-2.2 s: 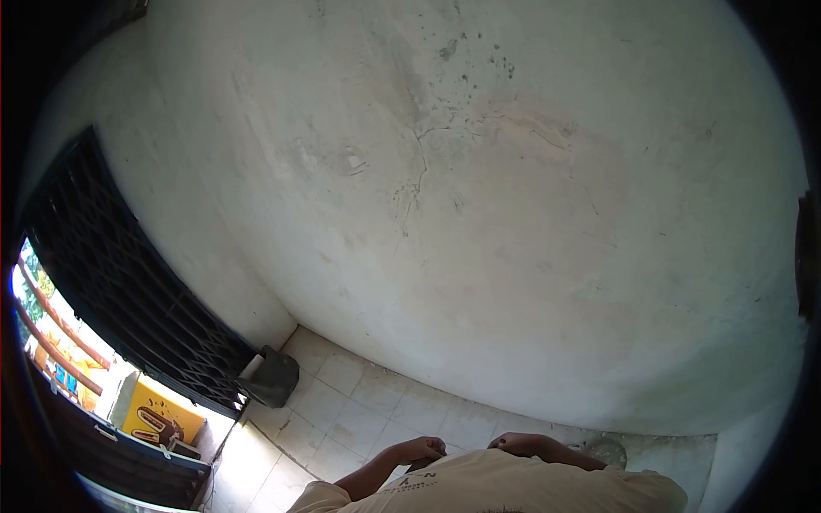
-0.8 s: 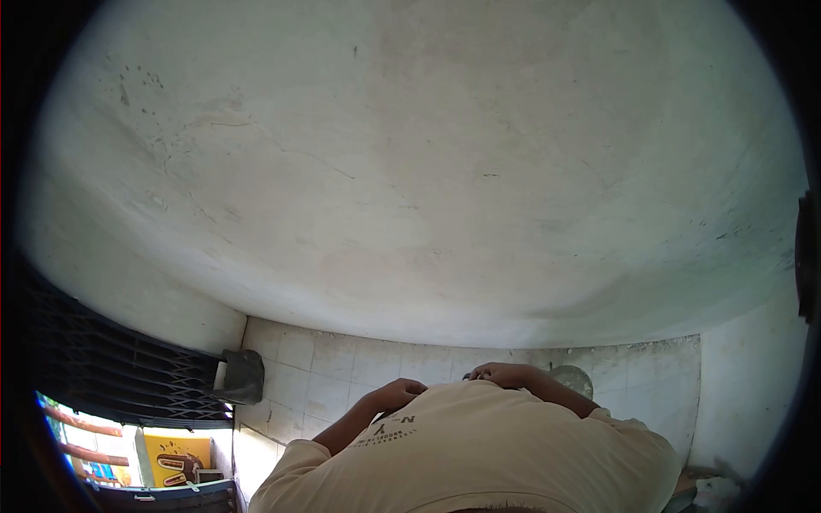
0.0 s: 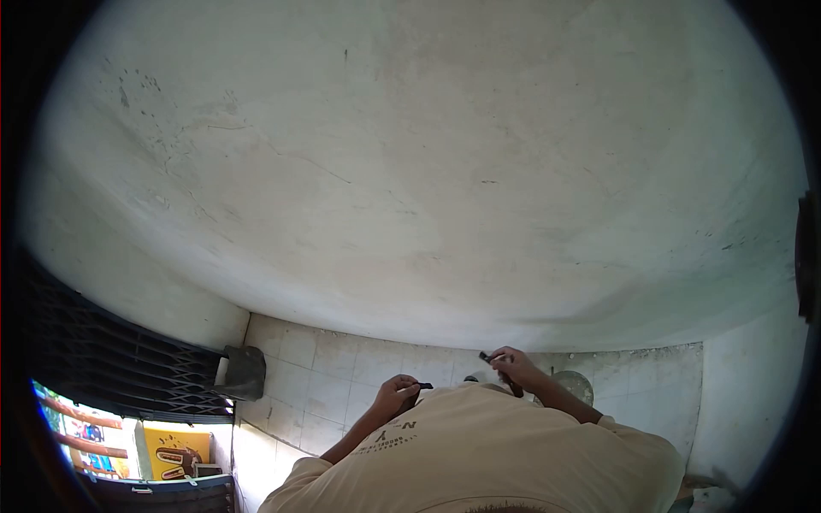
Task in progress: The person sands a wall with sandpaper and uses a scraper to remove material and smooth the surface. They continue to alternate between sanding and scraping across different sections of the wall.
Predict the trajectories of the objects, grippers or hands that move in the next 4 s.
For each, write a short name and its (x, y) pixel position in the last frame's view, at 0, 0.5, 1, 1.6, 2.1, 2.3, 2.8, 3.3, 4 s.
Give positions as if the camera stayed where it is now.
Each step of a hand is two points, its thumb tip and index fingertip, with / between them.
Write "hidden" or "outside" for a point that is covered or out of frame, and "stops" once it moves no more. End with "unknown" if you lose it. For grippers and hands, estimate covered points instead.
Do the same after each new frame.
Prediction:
folded brown sandpaper: (500, 372) (456, 389) (459, 386) (462, 382) (457, 374) (447, 381) (446, 377) (446, 381) (452, 384)
scraper with dark handle: (408, 399) (428, 389) (415, 400) (399, 414) (404, 403) (403, 401) (402, 397) (401, 400) (416, 392)
left hand: (417, 387)/(417, 384) (433, 390)/(431, 385) (442, 377)/(443, 374) (425, 402)/(426, 399) (418, 394)/(415, 387) (419, 391)/(408, 386) (422, 388)/(409, 382) (423, 390)/(407, 381) (424, 395)/(410, 387)
right hand: (494, 364)/(492, 360) (463, 391)/(459, 389) (462, 389)/(456, 386) (463, 388)/(458, 388) (458, 380)/(457, 377) (454, 384)/(452, 380) (455, 382)/(451, 377) (453, 383)/(449, 379) (449, 391)/(445, 389)

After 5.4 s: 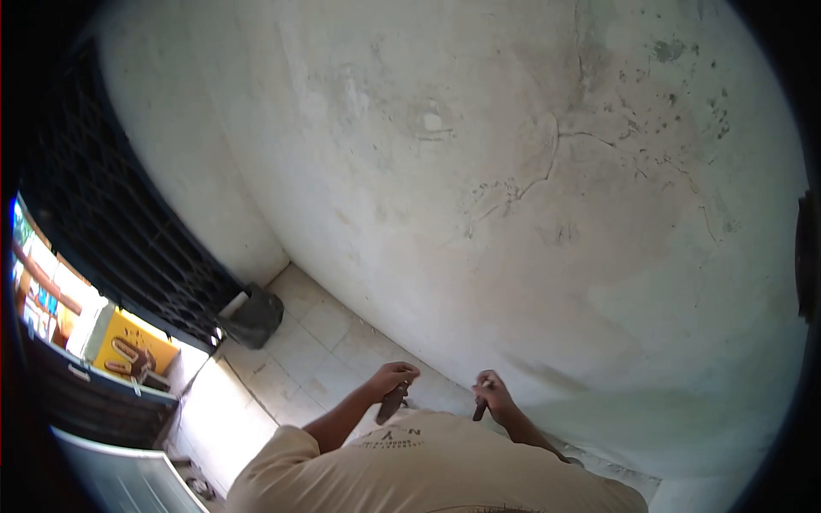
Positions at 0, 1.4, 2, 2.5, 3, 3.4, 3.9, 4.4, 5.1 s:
folded brown sandpaper: (481, 404) (709, 236) (693, 226) (714, 254) (583, 370) (592, 434) (596, 477) (613, 473) (626, 445)
scraper with dark handle: (391, 401) (414, 389) (401, 382) (395, 376) (453, 397) (544, 443) (580, 468) (600, 455) (607, 431)
left hand: (419, 385)/(419, 385) (421, 379)/(419, 372) (407, 372)/(405, 367) (400, 367)/(399, 360) (460, 388)/(465, 373) (567, 441)/(566, 437) (598, 471)/(593, 470) (611, 467)/(610, 465) (620, 441)/(620, 438)
right hand: (470, 392)/(472, 386) (694, 258)/(719, 244) (683, 255)/(701, 236) (698, 274)/(722, 261) (577, 376)/(585, 373) (595, 439)/(593, 433) (605, 478)/(607, 470) (618, 475)/(618, 471) (635, 446)/(631, 448)

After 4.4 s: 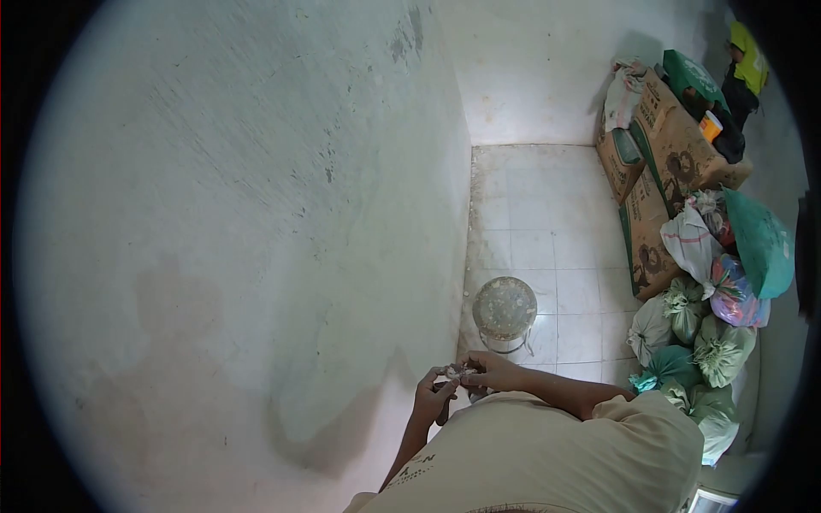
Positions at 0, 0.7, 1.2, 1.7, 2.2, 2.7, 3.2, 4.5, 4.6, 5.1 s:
folded brown sandpaper: (463, 376) (425, 367) (481, 342) (594, 268) (609, 225) (553, 154) (493, 101) (428, 63) (430, 70) (419, 56)
scraper with dark handle: (443, 409) (414, 400) (457, 364) (571, 288) (593, 235) (542, 170) (500, 177) (489, 120) (487, 118) (494, 126)
left hand: (456, 380)/(454, 376) (422, 373)/(420, 366) (474, 341)/(469, 335) (588, 269)/(583, 263) (606, 218)/(602, 212) (548, 157)/(541, 150) (490, 165)/(475, 166) (476, 119)/(463, 123) (474, 116)/(461, 120) (480, 124)/(467, 128)
right hand: (462, 380)/(458, 372) (421, 370)/(426, 363) (477, 330)/(481, 345) (594, 256)/(587, 268) (609, 214)/(604, 224) (552, 155)/(552, 167) (493, 102)/(490, 106) (427, 66)/(427, 56) (429, 74)/(426, 64) (425, 62)/(416, 55)

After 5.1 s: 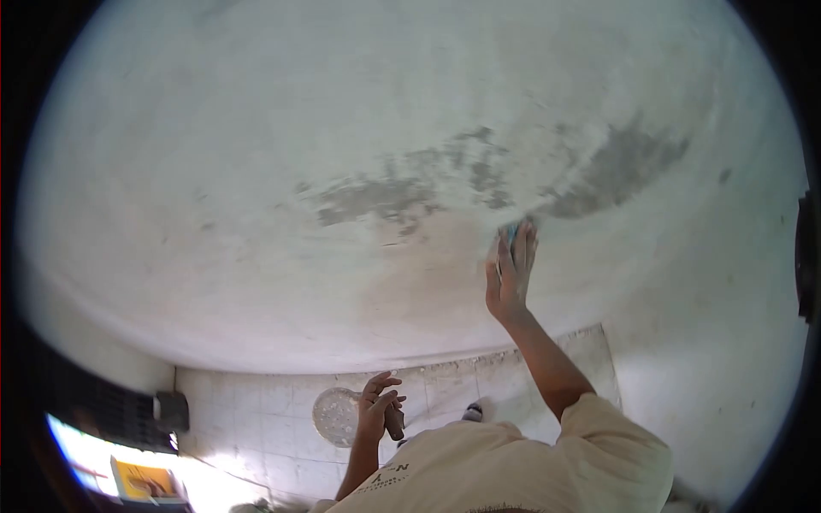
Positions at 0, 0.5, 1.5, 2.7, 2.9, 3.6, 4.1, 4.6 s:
folded brown sandpaper: (514, 235) (403, 230) (255, 480) outside (189, 504) (145, 419) (137, 382) (92, 322)
scraper with dark handle: (393, 418) (333, 452) outside outside outside (149, 436) (135, 400) (123, 383)
left hand: (394, 395)/(389, 375) (324, 429)/(324, 416) (253, 488)/(263, 483) outside (182, 506)/(187, 504) (139, 418)/(145, 417) (130, 379)/(137, 377) (118, 366)/(125, 364)
right hand: (498, 257)/(514, 226) (390, 255)/(406, 216) (257, 483)/(250, 482) outside (188, 504)/(189, 503) (146, 424)/(146, 418) (141, 388)/(136, 382) (95, 326)/(90, 323)

